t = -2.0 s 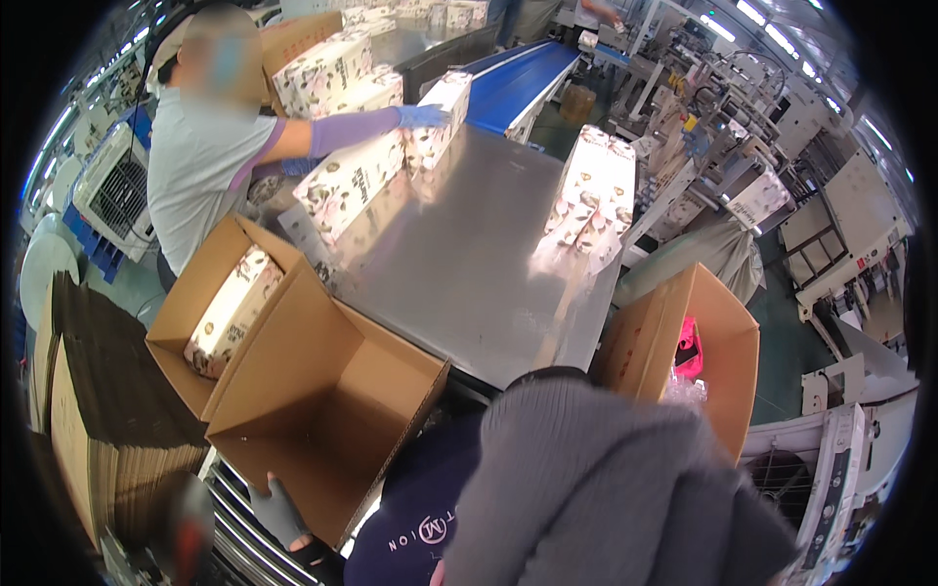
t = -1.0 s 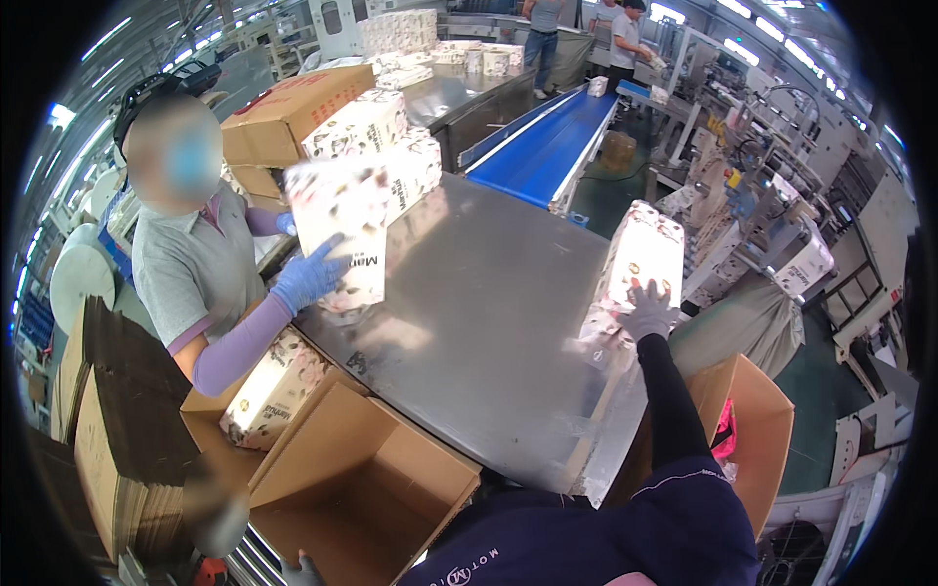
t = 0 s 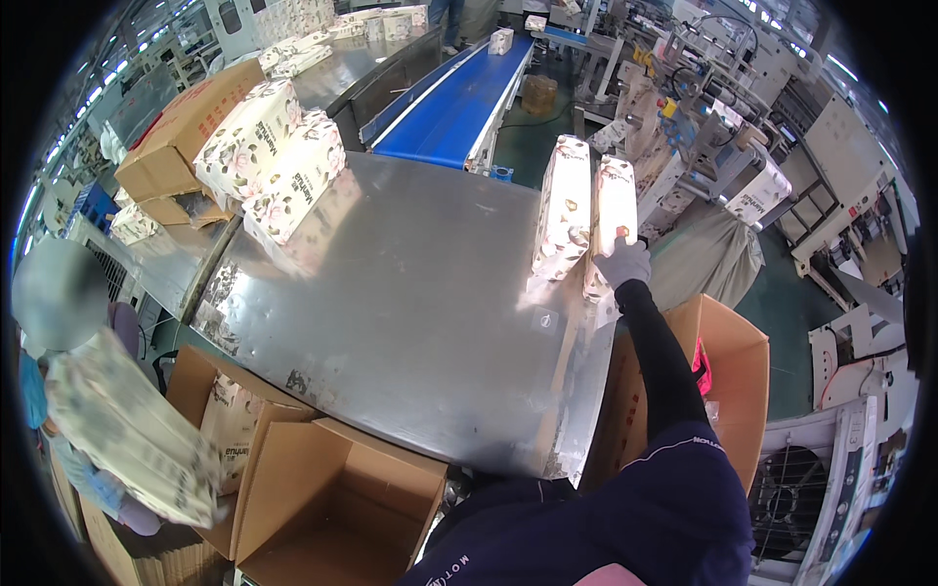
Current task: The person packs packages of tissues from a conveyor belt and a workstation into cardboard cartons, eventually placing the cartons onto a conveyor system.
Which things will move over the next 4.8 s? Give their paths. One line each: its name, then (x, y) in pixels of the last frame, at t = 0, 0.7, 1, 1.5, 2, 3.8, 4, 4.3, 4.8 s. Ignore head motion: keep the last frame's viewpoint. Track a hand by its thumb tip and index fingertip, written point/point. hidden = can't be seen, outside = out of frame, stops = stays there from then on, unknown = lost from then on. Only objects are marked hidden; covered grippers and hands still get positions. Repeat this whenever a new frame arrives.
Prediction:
brown cardboard carton: (340, 510) (344, 507) (336, 511) (315, 514) (320, 514) (338, 508) (332, 503) (332, 493) (334, 515)
floral tissue pack: (501, 41) (501, 41) (501, 41) (501, 41) (501, 41) (343, 170) (362, 158) (383, 241) (389, 363)
left hand: outside outside outside (322, 569)/(299, 564) (393, 567)/(377, 555) (383, 582)/(377, 576) (375, 584)/(369, 576) (359, 548)/(340, 529) (385, 401)/(344, 345)
right hand: (600, 256)/(622, 232) (539, 217)/(567, 193) (557, 217)/(577, 205) (586, 234)/(607, 217) (448, 384)/(447, 351) (343, 211)/(332, 197) (317, 220)/(316, 207) (313, 288)/(312, 241) (438, 344)/(413, 305)

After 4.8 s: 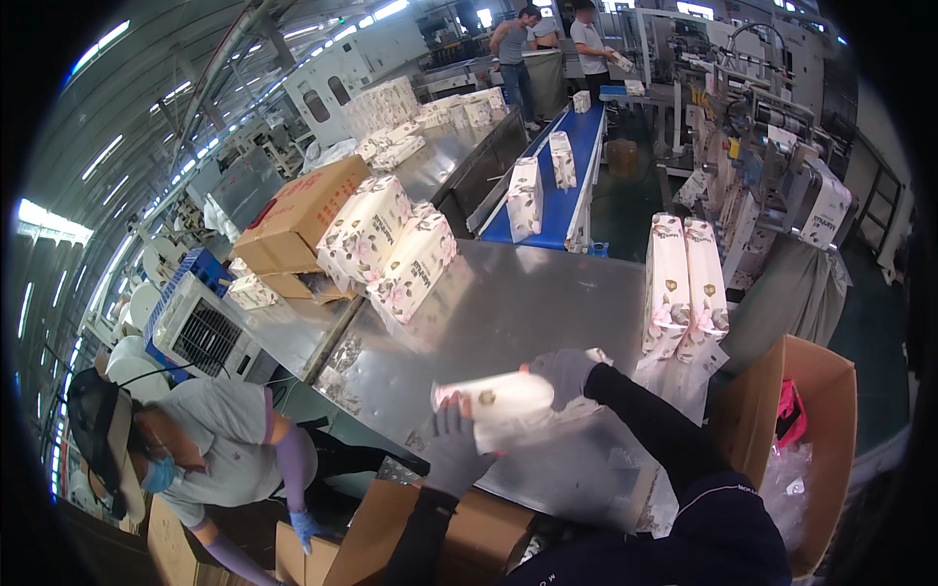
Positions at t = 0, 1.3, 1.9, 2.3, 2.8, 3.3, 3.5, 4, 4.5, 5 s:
floral tissue pack: (513, 398) (500, 424) outside (491, 568) (490, 550) (493, 550) (493, 550) hidden hidden hidden
floral tissue pack: (525, 198) (517, 333) (458, 415) (461, 556) (468, 541) stops
floral tissue pack: (563, 160) (563, 160) (563, 160) (563, 160) (494, 262) (442, 401) (484, 393) (434, 495) (477, 536) (489, 564)
floral tissue pack: (582, 101) (582, 101) (582, 101) (582, 101) (582, 101) (582, 101) (582, 101) (582, 101) (464, 273) (507, 337)
left hand: (502, 452)/(471, 402) (524, 443)/(511, 402) outside outside/(492, 583) (493, 574)/(477, 563) (475, 439)/(455, 420) (502, 462)/(449, 416) (429, 560)/(392, 534) outside/(420, 582) outside/(471, 564)
right hand: (553, 406)/(533, 372) (519, 361)/(493, 314) (493, 398)/(475, 407) (477, 553)/(458, 548) (503, 289)/(517, 258) (552, 431)/(535, 384) (556, 454)/(537, 417) (549, 270)/(528, 241) (444, 299)/(440, 277) (516, 302)/(517, 292)

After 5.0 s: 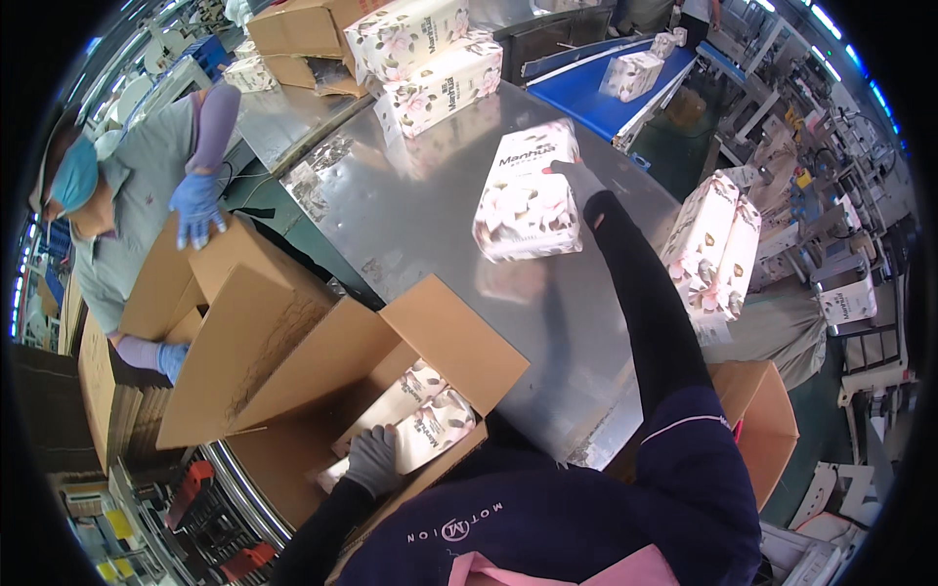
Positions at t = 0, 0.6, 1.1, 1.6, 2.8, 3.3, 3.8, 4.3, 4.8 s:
floral tissue pack: (531, 193) (501, 258) (288, 456) (234, 468) (374, 421) (386, 361) (442, 335) (349, 394) (363, 384)
left hand: (404, 467)/(389, 432) (416, 472)/(393, 433) (368, 399)/(357, 343) (327, 406)/(326, 348) (398, 419)/(346, 337) (343, 336)/(364, 336) (409, 375)/(416, 357) (404, 413)/(388, 411) (400, 415)/(392, 423)
right hand: (549, 164)/(551, 155) (550, 213)/(525, 208) (438, 430)/(447, 313) (347, 411)/(316, 290) (509, 325)/(453, 324) (488, 318)/(450, 312) (506, 303)/(489, 287) (402, 386)/(371, 374) (489, 368)/(486, 340)

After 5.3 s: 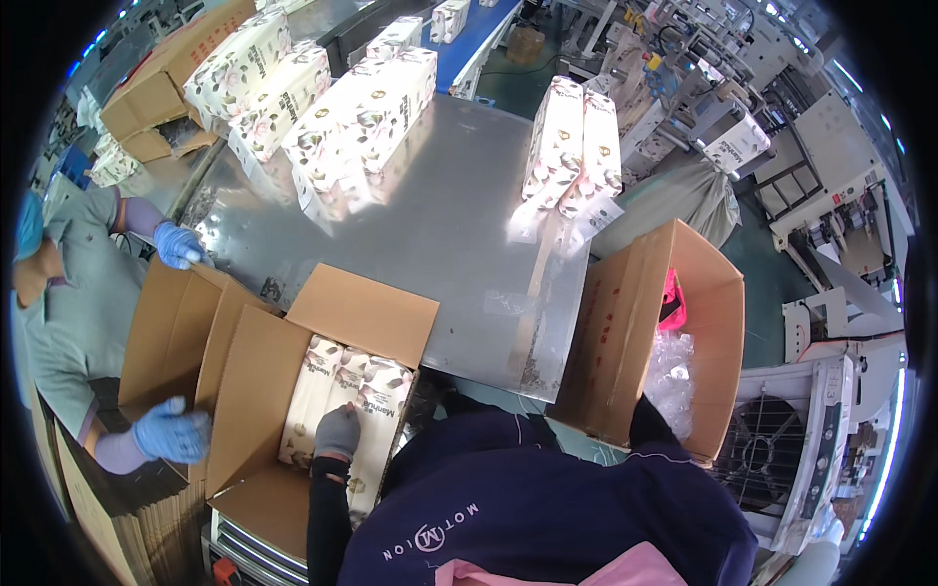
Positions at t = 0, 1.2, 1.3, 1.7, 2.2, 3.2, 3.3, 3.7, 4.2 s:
floral tissue pack: (393, 105) (393, 105) (393, 105) (393, 105) (392, 112) (369, 231) (367, 237) (294, 435) (322, 442)
floral tissue pack: (448, 19) (448, 19) (448, 19) (448, 19) (448, 19) (328, 170) (345, 174) (314, 209) (282, 419)
left hand: (350, 404)/(350, 419) (294, 427)/(298, 432) (300, 432)/(303, 434) (320, 446)/(319, 448) (350, 348)/(340, 335) (371, 247)/(366, 212) (360, 272)/(365, 232) (313, 478)/(266, 449) (340, 479)/(289, 466)
right hand: (644, 363)/(654, 362) (345, 372)/(342, 366) (347, 374)/(341, 369) (377, 326)/(367, 321) (378, 129)/(359, 108) (335, 194)/(321, 157) (366, 187)/(357, 151) (337, 176)/(319, 195) (310, 412)/(271, 404)

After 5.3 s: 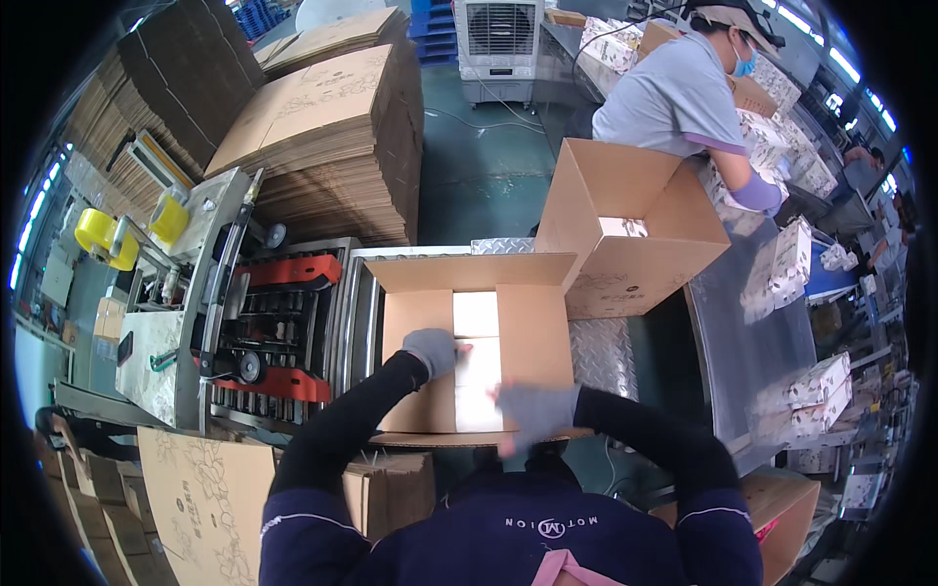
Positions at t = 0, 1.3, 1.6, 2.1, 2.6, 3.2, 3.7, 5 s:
brown cardboard carton: (472, 352) (330, 305) (300, 305) (269, 323) (269, 323) hidden hidden hidden
brown cardboard carton: (205, 505) (205, 505) (205, 505) (205, 505) (261, 551) (551, 517) (722, 385) (703, 394)
left hand: (469, 346)/(440, 355) (334, 287)/(312, 271) (303, 282)/(277, 275) (363, 399)/(295, 391) (343, 534)/(321, 526) (583, 501)/(566, 498) (607, 444)/(586, 391) (740, 338)/(722, 317)
right hand: (502, 445)/(487, 390) (404, 288)/(433, 271) (361, 289)/(391, 271) (396, 357)/(404, 329) (561, 436)/(560, 417) (690, 469)/(693, 462) (737, 313)/(779, 313) (715, 359)/(718, 354)

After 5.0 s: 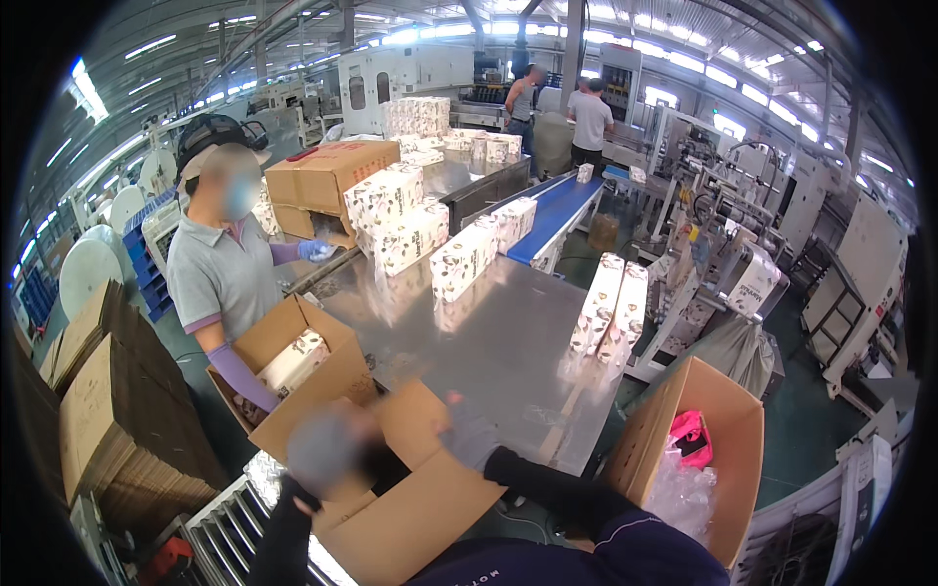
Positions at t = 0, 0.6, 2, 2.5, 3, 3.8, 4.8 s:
brown cardboard carton: (396, 491) (313, 521) (351, 500) (361, 499) (366, 476) stops
left hand: (371, 431)/(357, 421) (239, 557)/(234, 556) (276, 537)/(280, 535) (295, 526)/(296, 530) (304, 510)/(267, 487) (328, 495)/(294, 487) (327, 493)/(297, 489)
right hand: (441, 424)/(447, 413) (410, 500)/(406, 496) (424, 448)/(423, 442) (522, 429)/(529, 403) (529, 431)/(541, 407) stops

